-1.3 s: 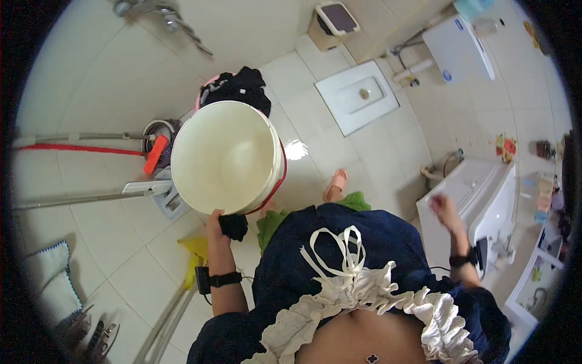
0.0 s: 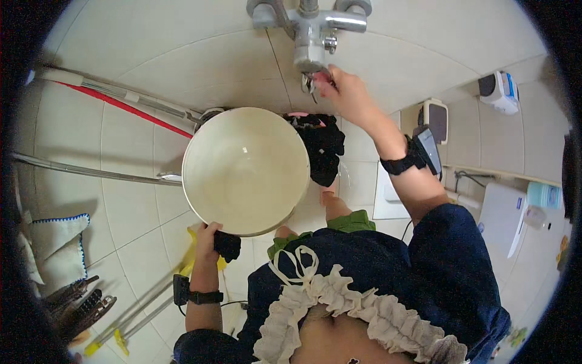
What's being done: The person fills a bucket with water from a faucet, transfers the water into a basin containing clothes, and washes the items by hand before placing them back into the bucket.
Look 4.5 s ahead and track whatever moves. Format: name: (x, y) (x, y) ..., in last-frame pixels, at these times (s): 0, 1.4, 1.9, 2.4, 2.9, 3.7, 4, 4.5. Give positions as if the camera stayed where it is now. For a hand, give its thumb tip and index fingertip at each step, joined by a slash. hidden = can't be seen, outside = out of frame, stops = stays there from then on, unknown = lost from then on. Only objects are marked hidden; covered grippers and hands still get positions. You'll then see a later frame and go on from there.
white plastic bucket with red label: (246, 171) (357, 129) (331, 145) (331, 154) (344, 151) (268, 128) (277, 122) (284, 136)
chrome faucet lever: (312, 82) (326, 83) stops
small black cloth bundle: (226, 246) (284, 156) (244, 173) (248, 137) (264, 136) (252, 208) (298, 191) (234, 207)
left hand: (219, 223)/(218, 216) (298, 132)/(296, 128) (248, 135)/(252, 146) (272, 106)/(262, 109) (294, 114)/(295, 112) (240, 173)/(239, 173) (274, 164)/(269, 173) (215, 175)/(232, 186)
right hand: (321, 79)/(324, 74) (413, 144)/(411, 128) (394, 125)/(384, 107) (396, 134)/(386, 123) (406, 129)/(396, 119) (340, 141)/(344, 142) (312, 142)/(315, 140) (336, 126)/(330, 119)

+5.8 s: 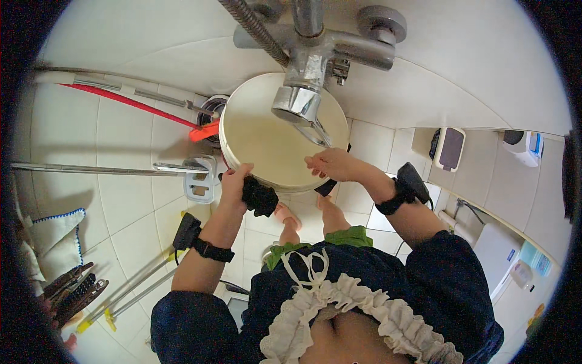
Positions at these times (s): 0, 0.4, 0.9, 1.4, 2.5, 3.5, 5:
white plastic bucket with red label: (280, 136) (284, 137) (293, 143) (286, 160) (318, 240) (369, 217) (394, 179)
chrome faucet lever: (311, 128) (307, 127) (309, 119) (323, 96) (323, 96) (323, 96) hidden
small black cloth bundle: (260, 197) (269, 195) (282, 208) (265, 230) (247, 236) (332, 259) (371, 262)
left hand: (250, 164)/(246, 165) (261, 163)/(260, 164) (278, 176)/(274, 176) (263, 204)/(255, 200) (253, 220)/(252, 215) (337, 244)/(341, 236) (366, 257)/(356, 252)
right hand: (310, 162)/(314, 162) (323, 141)/(323, 127) (324, 137)/(327, 125) (298, 225)/(303, 208) (348, 253)/(346, 255) (421, 219)/(409, 221) (390, 221)/(388, 214)

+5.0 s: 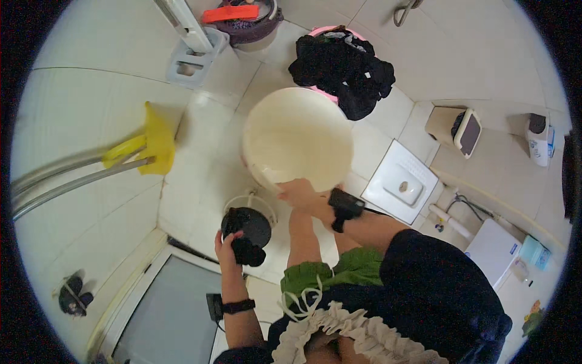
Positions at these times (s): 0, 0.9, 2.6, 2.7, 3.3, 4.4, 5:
white plastic bucket with red label: (298, 143) (237, 132) stops
small black cloth bundle: (244, 244) (237, 196) hidden hidden hidden hidden hidden
brown garment: hidden hidden (330, 34) (330, 34) (330, 34) (342, 57) (330, 59)
pile of dark clothes: (341, 68) (341, 68) (317, 59) (318, 59) (308, 64) (302, 38) (302, 38)
left hand: (233, 234)/(229, 226) (228, 195)/(230, 183) (316, 74)/(317, 59) (316, 73)/(317, 60) (318, 76)/(313, 73) (331, 63)/(333, 48) (317, 63)/(309, 55)
right hand: (280, 196)/(279, 186) (253, 154)/(247, 154) (336, 78)/(341, 61) (336, 78)/(341, 61) (335, 87)/(339, 78) (335, 59)/(336, 52) (350, 56)/(355, 38)

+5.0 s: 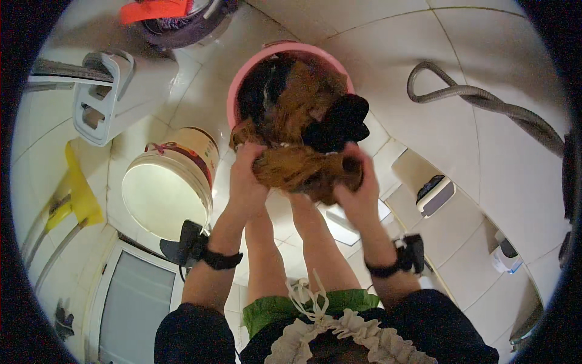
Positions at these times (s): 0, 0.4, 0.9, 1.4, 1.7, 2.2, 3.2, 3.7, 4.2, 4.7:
brown garment: (298, 169) (296, 143) (293, 127) (291, 128) (301, 134) (365, 218) (288, 115) (295, 117) (293, 140) (332, 181)
left hand: (278, 171)/(268, 156) (287, 150)/(276, 112) (278, 136)/(275, 117) (275, 134)/(270, 121) (288, 145)/(282, 136) (288, 194)/(292, 174) (277, 135)/(286, 111) (283, 130)/(277, 114) (305, 162)/(319, 160) (360, 228)/(339, 209)
right hand: (330, 186)/(347, 147) (319, 137)/(317, 108) (312, 122)/(310, 110) (313, 133)/(312, 125) (321, 156)/(316, 140) (424, 236)/(406, 205) (303, 131)/(300, 107) (319, 122)/(316, 113) (313, 177)/(320, 182) (333, 148)/(312, 151)

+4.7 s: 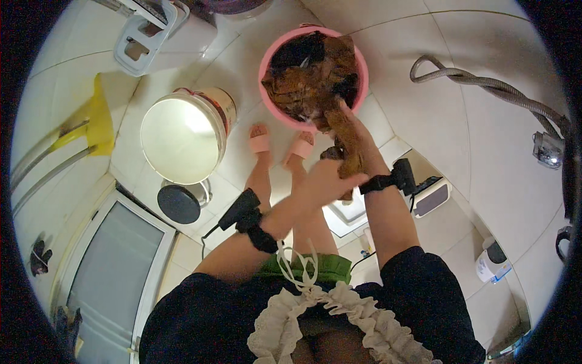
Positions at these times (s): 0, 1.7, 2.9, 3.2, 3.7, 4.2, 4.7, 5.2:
brown garment: (340, 136) (309, 91) (343, 131) (334, 134) (347, 125) (333, 125) (170, 155) hidden
left hand: (361, 174)/(344, 161) (303, 91)/(309, 74) (352, 172)/(351, 134) (336, 126)/(316, 109) (346, 109)/(340, 103) (314, 110)/(309, 105) (157, 164)/(149, 165) (176, 158)/(168, 154)
right hand: (346, 103)/(328, 106) (317, 105)/(316, 94) (364, 113)/(345, 105) (354, 121)/(337, 111) (356, 116)/(354, 107) (356, 113)/(348, 113) (358, 112)/(364, 109) (349, 105)/(355, 107)

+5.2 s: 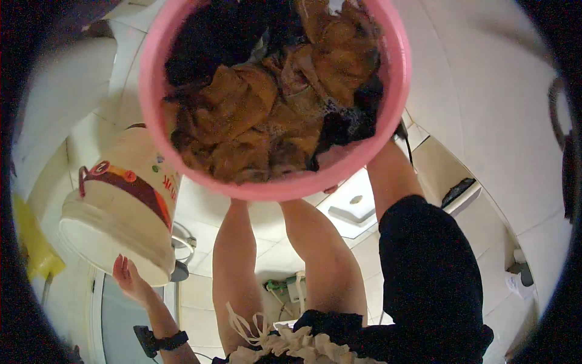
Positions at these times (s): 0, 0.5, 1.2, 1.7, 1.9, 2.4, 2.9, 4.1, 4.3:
black sock: hidden (419, 240) (285, 122) (274, 105) (284, 113) (327, 163) (313, 171) (293, 113) (307, 137)
left hand: (128, 264)/(118, 259) (324, 248)/(313, 218) (269, 151)/(260, 70) (259, 110)/(265, 62) (265, 124)/(266, 65) (320, 183)/(317, 124) (384, 216)/(364, 201) (262, 110)/(265, 64) (253, 124)/(264, 86)
right hand: (350, 100)/(358, 100) (426, 260)/(427, 230) (315, 140)/(327, 94) (295, 121)/(290, 93) (305, 132)/(311, 116) (389, 133)/(341, 126) (354, 112)/(298, 110) (309, 136)/(318, 96) (347, 168)/(350, 138)

